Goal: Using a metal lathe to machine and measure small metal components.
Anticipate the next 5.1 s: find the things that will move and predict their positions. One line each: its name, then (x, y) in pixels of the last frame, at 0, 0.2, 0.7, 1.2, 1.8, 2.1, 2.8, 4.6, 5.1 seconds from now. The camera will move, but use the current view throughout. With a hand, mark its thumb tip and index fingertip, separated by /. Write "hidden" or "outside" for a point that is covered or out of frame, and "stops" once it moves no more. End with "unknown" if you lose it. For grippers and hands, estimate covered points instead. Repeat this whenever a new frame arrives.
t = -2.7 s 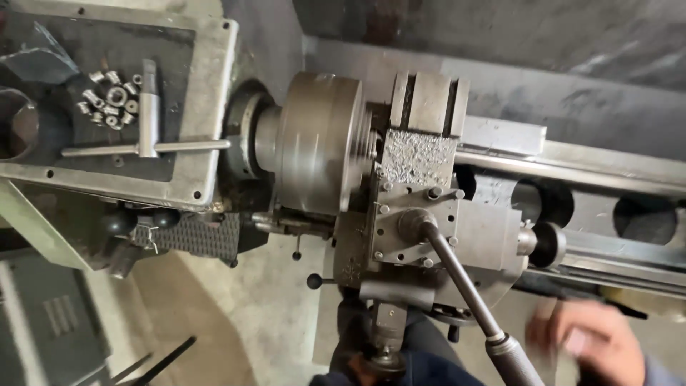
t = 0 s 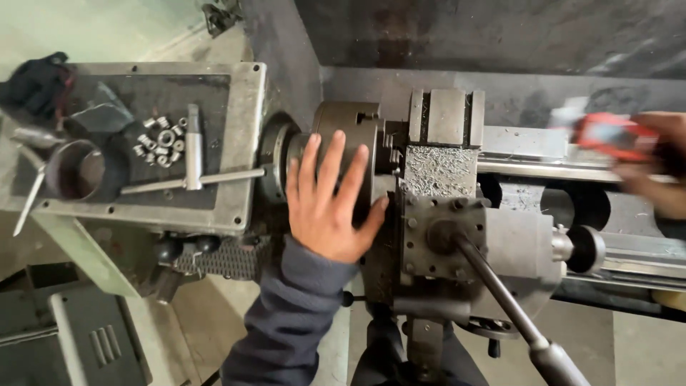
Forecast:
orange digital caliper: (613, 136) (500, 147) (442, 156) (436, 163) (433, 164) (437, 164) (441, 160) outside hidden
round lathe chuck: (347, 155) (350, 159) (373, 181) (374, 198) (370, 205) (372, 201) (372, 193) (316, 162) (316, 162)
left hand: (380, 195)/(361, 149) (382, 183)/(370, 138) (393, 137)/(378, 107) (393, 119)/(378, 121) (391, 122)/(378, 124) (393, 122)/(381, 119) (398, 119)/(390, 118) (291, 151)/(295, 132) (162, 172)/(170, 139)
right hand: (622, 171)/(623, 149) (512, 168)/(529, 124) (461, 174)/(459, 137) (453, 179)/(446, 143) (450, 181)/(448, 141) (452, 183)/(460, 149) (457, 182)/(469, 146) outside unknown

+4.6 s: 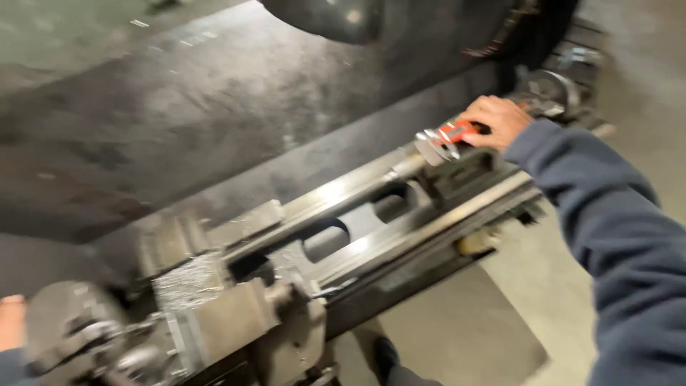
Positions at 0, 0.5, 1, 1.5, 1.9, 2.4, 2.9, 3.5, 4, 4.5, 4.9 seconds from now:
steel T-handle chuck key: outside outside outside (10, 245) (59, 288) outside (30, 236) (22, 248) (25, 285) (2, 291) (2, 291)
small metal bushing: hidden hidden hidden (156, 281) (139, 285) (137, 286) (136, 284) (150, 284) (155, 286) outside outside
left hand: (69, 312)/(66, 296) outside outside (6, 255)/outside (44, 271)/(51, 268) outside (39, 235)/(45, 236) (23, 245)/(27, 259) (10, 239)/outside outside outside

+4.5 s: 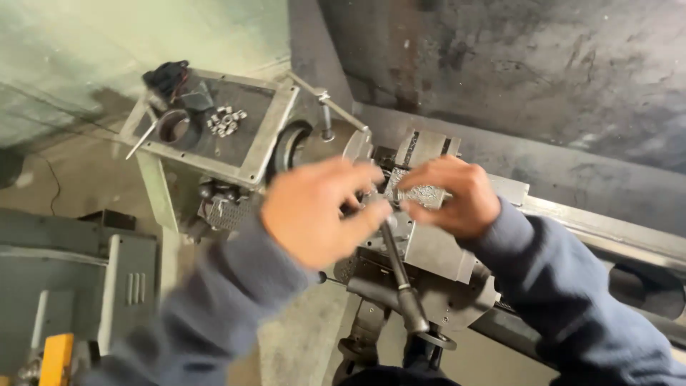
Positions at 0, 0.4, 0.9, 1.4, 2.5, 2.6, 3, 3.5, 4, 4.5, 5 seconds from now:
steel T-handle chuck key: (325, 105) (325, 105) (325, 105) (325, 105) (300, 113) (302, 119) (335, 178) (312, 123) (315, 125) (302, 144) (331, 136)
small metal bushing: (340, 213) (287, 271) hidden hidden hidden hidden hidden hidden hidden hidden hidden
left hand: (381, 200)/(375, 176) (290, 272)/(287, 260) (184, 108)/(176, 105) (237, 119)/(235, 113) (276, 87)/(264, 74) (284, 89)/(268, 72) (307, 104)/(292, 85) (295, 105)/(313, 93) (287, 116)/(296, 105) (276, 123)/(283, 117) (304, 130)/(283, 117)
right hand: (406, 205)/(403, 187) (343, 288)/(339, 261) (354, 288)/(358, 267) (339, 269)/(346, 254) (351, 195)/(358, 195) (350, 196)/(358, 197) (352, 200)/(358, 201) (352, 197)/(356, 201) (351, 194)/(355, 203) (348, 196)/(351, 195) (347, 197)/(352, 194)

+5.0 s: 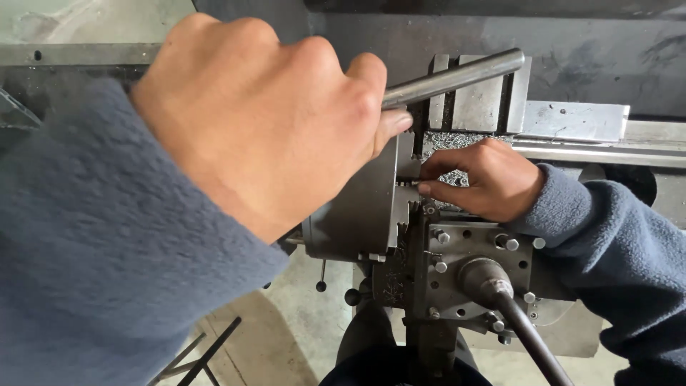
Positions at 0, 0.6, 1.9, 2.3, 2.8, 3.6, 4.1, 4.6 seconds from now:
steel T-handle chuck key: (391, 99) (351, 116) (358, 126) (356, 105) (368, 130) (375, 222) (370, 128) (437, 148)
round lathe chuck: (356, 198) (356, 198) (356, 198) (356, 198) (356, 198) (372, 143) (385, 171) (372, 123)
small metal bushing: (416, 183) (419, 184) (427, 174) (427, 176) (429, 172) hidden hidden hidden
thin control lever with black ball knob: (320, 285) (320, 285) (320, 285) (320, 285) (320, 285) (320, 285) (320, 285) (330, 221)
left hand: (373, 128)/(310, 107) (372, 144)/(244, 95) (372, 152)/(364, 118) (321, 144)/(282, 114) (343, 184)/(360, 128) (340, 275)/(356, 221) (264, 331)/(262, 327) (334, 227)/(331, 222)
right hand: (427, 190)/(427, 178) (440, 197)/(433, 181) (438, 186)/(436, 175) (450, 186)/(439, 176) (460, 174)/(453, 166) (509, 191)/(529, 125) (341, 139)/(337, 113) unknown

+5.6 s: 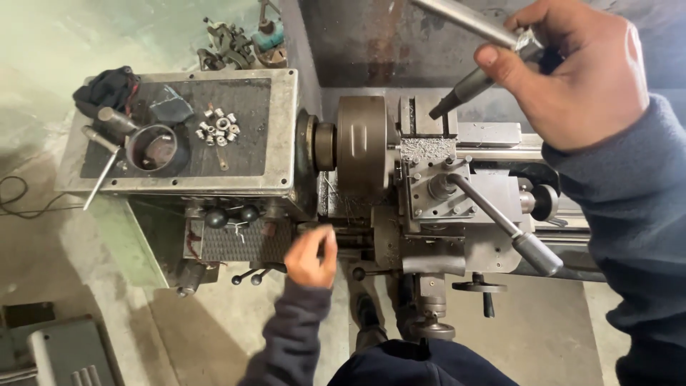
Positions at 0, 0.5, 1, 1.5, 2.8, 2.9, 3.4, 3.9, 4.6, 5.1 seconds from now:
steel T-handle chuck key: (504, 60) (388, 108) (362, 133) (364, 166) (219, 103) (242, 125) (263, 155) stops
round lathe chuck: (362, 148) (372, 158) (372, 144) (367, 140) (373, 146) (371, 149) (372, 135) (378, 137) stops
thin control lever with black ball knob: (329, 286) (332, 290) (332, 290) (332, 290) (332, 290) (332, 290) (332, 290) (324, 278) (339, 266) (339, 266)
steel cross-slide handwheel: (433, 330) (433, 330) (433, 330) (433, 330) (433, 330) (433, 330) (433, 330) (433, 330) (449, 333) (438, 322)
left hand: (330, 238)/(325, 231) (382, 128)/(367, 91) (370, 144)/(348, 135) (375, 174)/(362, 147) (245, 117)/(246, 96) (252, 144)/(250, 121) (273, 182)/(262, 156) (336, 277)/(325, 271) (417, 315)/(435, 333) (450, 320)/(451, 320)
right hand: (488, 58)/(511, 38) (399, 131)/(393, 97) (382, 138)/(381, 118) (395, 113)/(381, 88) (407, 109)/(426, 52) (372, 143)/(388, 89) (346, 160)/(349, 116) (438, 274)/(418, 224) (468, 331)/(456, 324) (447, 318)/(454, 300)

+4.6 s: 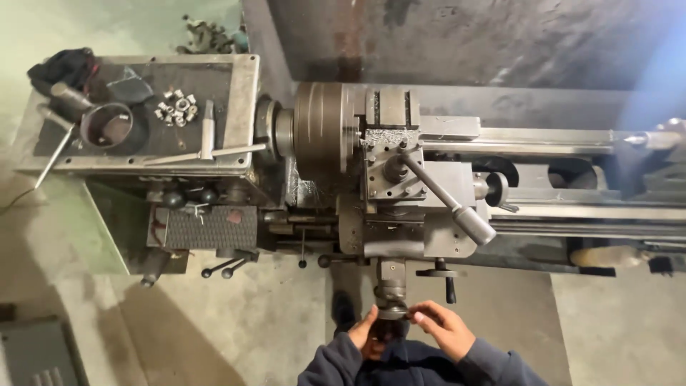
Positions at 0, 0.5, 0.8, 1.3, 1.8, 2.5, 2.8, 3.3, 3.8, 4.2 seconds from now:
left hand: (375, 306)/(393, 324) (410, 313)/(413, 314) (386, 318)/(393, 311) (403, 309)/(395, 294) (383, 310)/(400, 295) (402, 314)/(395, 289) (399, 311)/(393, 286) (391, 304)/(404, 299) (398, 308)/(404, 302) (405, 308)/(407, 298)
right hand: (419, 318)/(410, 312) (406, 310)/(416, 294) (410, 310)/(414, 292) (426, 306)/(397, 326) (419, 296)/(399, 312) (407, 300)/(398, 306) (413, 301)/(400, 307) (425, 297)/(386, 306) (425, 301)/(413, 310) (417, 295)/(400, 303)

